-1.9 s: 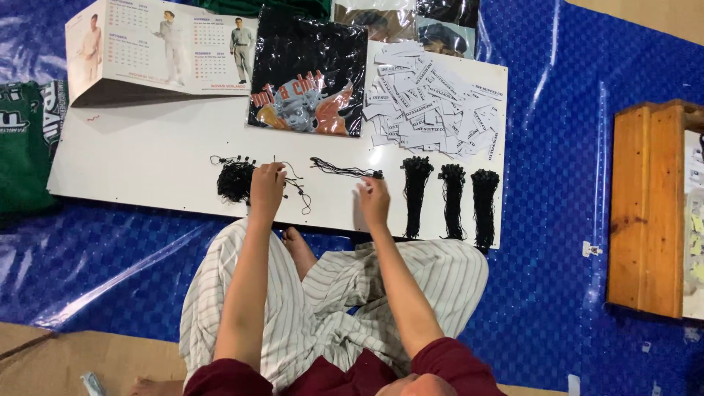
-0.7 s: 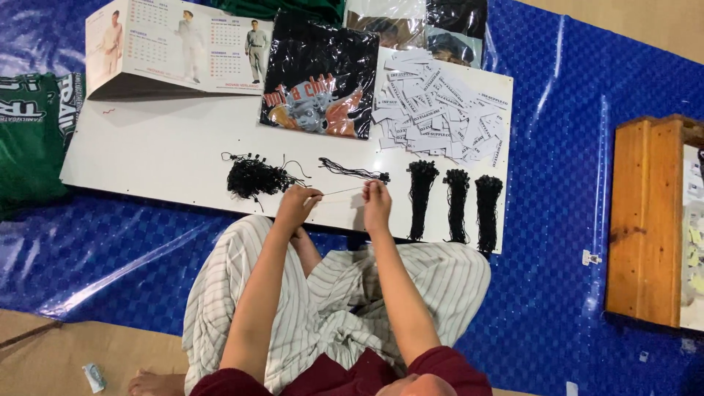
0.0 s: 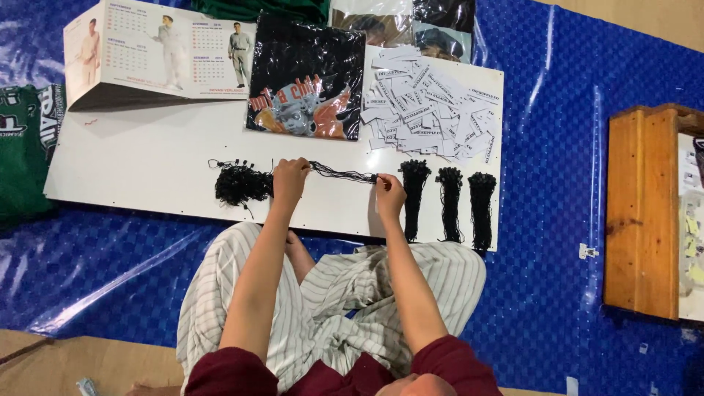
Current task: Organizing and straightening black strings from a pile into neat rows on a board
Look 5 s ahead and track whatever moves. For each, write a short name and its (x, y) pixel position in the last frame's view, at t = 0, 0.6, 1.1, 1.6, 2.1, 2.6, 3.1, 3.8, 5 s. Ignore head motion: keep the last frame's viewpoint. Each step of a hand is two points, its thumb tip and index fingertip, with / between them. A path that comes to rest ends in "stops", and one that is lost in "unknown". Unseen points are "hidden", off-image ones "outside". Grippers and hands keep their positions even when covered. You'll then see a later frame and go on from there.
single black string: hidden hidden (280, 199) (318, 199) (345, 172) hidden hidden hidden hidden
left hand: (309, 172)/(307, 168) (279, 178)/(279, 176) (275, 201)/(276, 194) (286, 198)/(282, 197) (310, 171)/(309, 168) (321, 171)/(323, 160) (312, 169)/(313, 169) (311, 174)/(310, 173) (294, 199)/(296, 201)
right hand: (378, 179)/(379, 176) (350, 187)/(352, 178) (286, 199)/(286, 199) (350, 197)/(351, 198) (380, 178)/(381, 177) (364, 182)/(367, 164) (369, 182)/(367, 178) (371, 184)/(372, 181) (327, 206)/(324, 193)

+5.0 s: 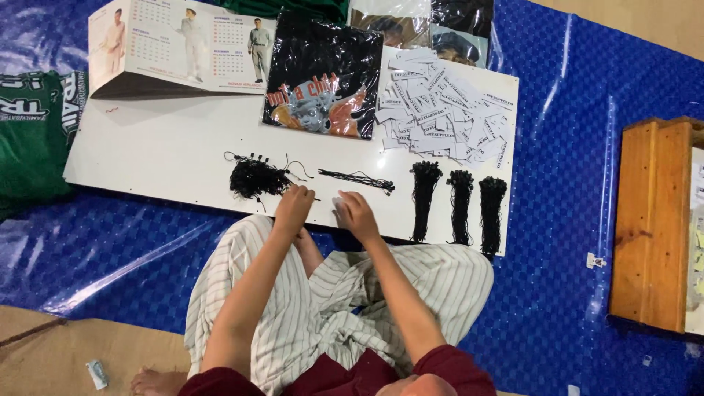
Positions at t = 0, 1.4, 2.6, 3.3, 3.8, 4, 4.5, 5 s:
tangled pile of black strings: (256, 178) (280, 186) (269, 181) (269, 181) (269, 181) (269, 181) (269, 179) (275, 178)
single black string: hidden (313, 198) (332, 203) (356, 207) (362, 177) (362, 178) hidden hidden
left hand: (307, 196)/(309, 197) (281, 181)/(277, 178) (301, 194)/(302, 192) (332, 202)/(329, 201) (326, 177)/(325, 175) (327, 175)/(327, 170) (283, 198)/(277, 175) (279, 198)/(277, 184)
right hand: (340, 204)/(338, 191) (325, 200)/(327, 189) (358, 211)/(363, 211) (381, 209)/(381, 205) (396, 185)/(394, 182) (394, 185)/(393, 183) (349, 196)/(353, 190) (295, 202)/(294, 197)

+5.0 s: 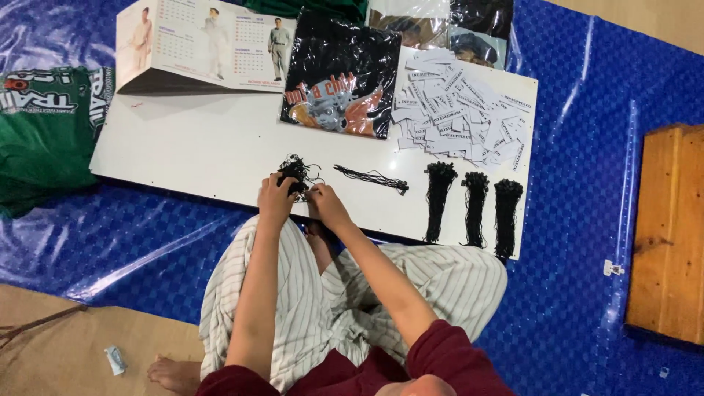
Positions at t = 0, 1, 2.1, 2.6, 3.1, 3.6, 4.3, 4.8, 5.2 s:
single black string: (307, 192) (367, 191) (364, 206) (374, 187) (373, 178) hidden hidden hidden hidden
single black string: hidden hidden hidden hidden hidden hidden (342, 198) (355, 201) (381, 197)
left hand: (295, 196)/(295, 182) (336, 196)/(338, 194) (368, 216)/(368, 204) (343, 184)/(343, 182) (342, 173)/(340, 168) (329, 182)/(328, 178) (315, 197)/(312, 192) (328, 198)/(328, 184) (364, 203)/(365, 199)
right hand: (311, 200)/(310, 195) (404, 188)/(403, 183) (369, 205)/(369, 203) (411, 189)/(414, 188) (406, 185)/(408, 184) (360, 194)/(361, 189) (368, 198)/(367, 199) (380, 204)/(379, 204) (402, 191)/(402, 189)

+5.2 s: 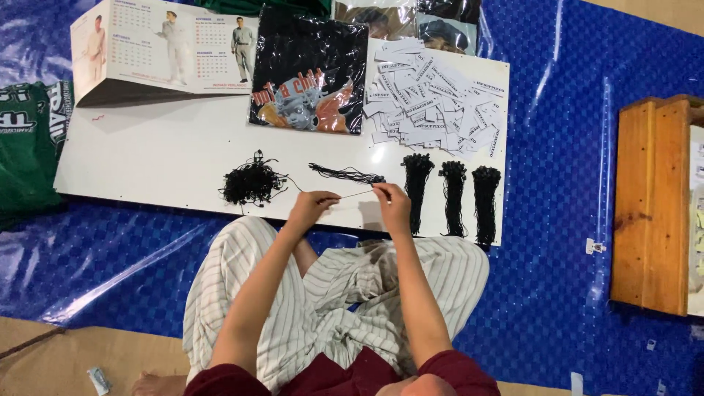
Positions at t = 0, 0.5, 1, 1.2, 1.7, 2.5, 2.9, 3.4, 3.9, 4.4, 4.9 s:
single black string: (354, 195) (349, 175) (344, 174) hidden hidden hidden hidden hidden hidden hidden hidden
single black string: hidden hidden hidden hidden (281, 183) (309, 188) (336, 188) (342, 188) (350, 198) (349, 192) (352, 189)
left hand: (338, 202)/(340, 198) (313, 167)/(314, 164) (303, 172)/(304, 164) (278, 194)/(264, 169) (264, 188)/(265, 176) (307, 198)/(305, 180) (305, 191)/(307, 186) (309, 189)/(302, 187) (279, 184)/(278, 182) (333, 203)/(332, 193) (314, 188)/(316, 190)
right hand: (374, 187)/(374, 185) (382, 177)/(383, 178) (374, 179)/(380, 177) (340, 187)/(346, 184) (285, 188)/(285, 180) (317, 190)/(317, 186) (368, 188)/(368, 183) (379, 188)/(379, 187) (376, 200)/(375, 199) (370, 197)/(369, 195) (385, 190)/(385, 188)

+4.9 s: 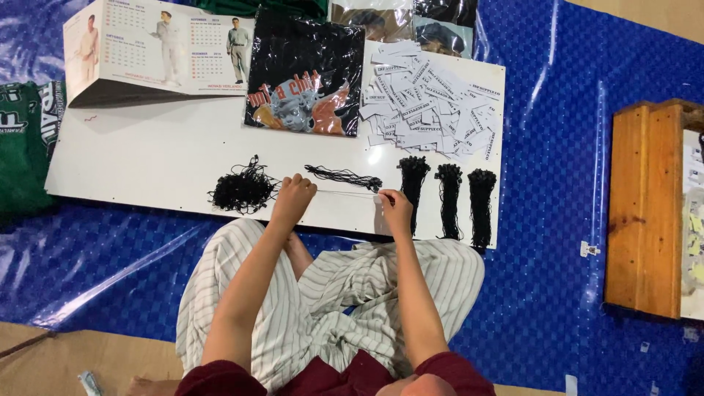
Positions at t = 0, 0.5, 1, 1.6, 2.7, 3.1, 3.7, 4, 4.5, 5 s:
tangled pile of black strings: (243, 190) (243, 190) (243, 190) (248, 197) (246, 173) (250, 175) (255, 173) (261, 174) (265, 178) (236, 173)
single black string: (348, 192) (345, 177) hidden hidden hidden hidden hidden hidden hidden hidden
single black string: hidden hidden hidden hidden (285, 189) (278, 189) (292, 191) (310, 196) (319, 197) (331, 194)
left hand: (309, 191)/(311, 193) (308, 175)/(306, 173) (287, 183)/(286, 177) (302, 225)/(294, 221) (270, 193)/(275, 184) (272, 194)/(271, 185) (269, 190)/(270, 180) (261, 188)/(257, 175) (267, 184)/(266, 172) (259, 175)/(245, 165)
right hand: (381, 194)/(380, 192) (378, 183)/(379, 181) (367, 189)/(372, 182) (291, 190)/(284, 183) (295, 197)/(295, 195) (283, 190)/(283, 193) (311, 202)/(308, 196) (333, 203)/(331, 199) (344, 206)/(343, 202) (361, 204)/(360, 201)

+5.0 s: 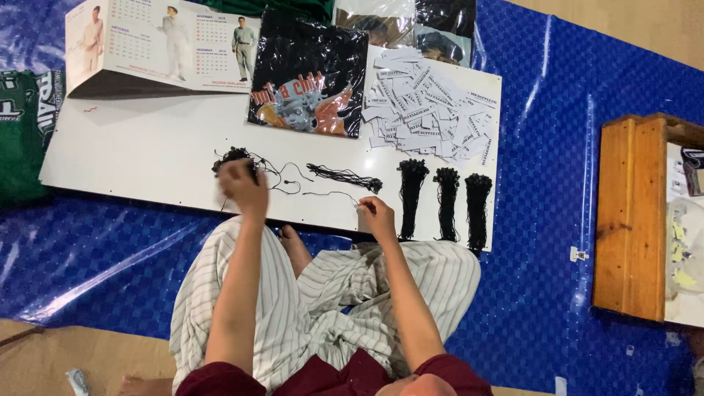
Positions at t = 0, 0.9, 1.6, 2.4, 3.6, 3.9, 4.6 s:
single black string: (332, 194) (348, 177) hidden hidden hidden hidden hidden
single black string: hidden hidden (294, 193) (315, 205) (335, 185) (345, 177) hidden
left hand: (260, 173)/(247, 162) (310, 172)/(310, 172) (321, 207)/(320, 206) (308, 200)/(295, 188) (302, 184)/(304, 179) (310, 170)/(310, 167) (300, 186)/(295, 184)
right hand: (361, 204)/(361, 200) (380, 183)/(382, 180) (343, 197)/(344, 194) (336, 198)/(333, 195) (364, 187)/(366, 184) (378, 185)/(379, 183) (375, 187)/(384, 184)

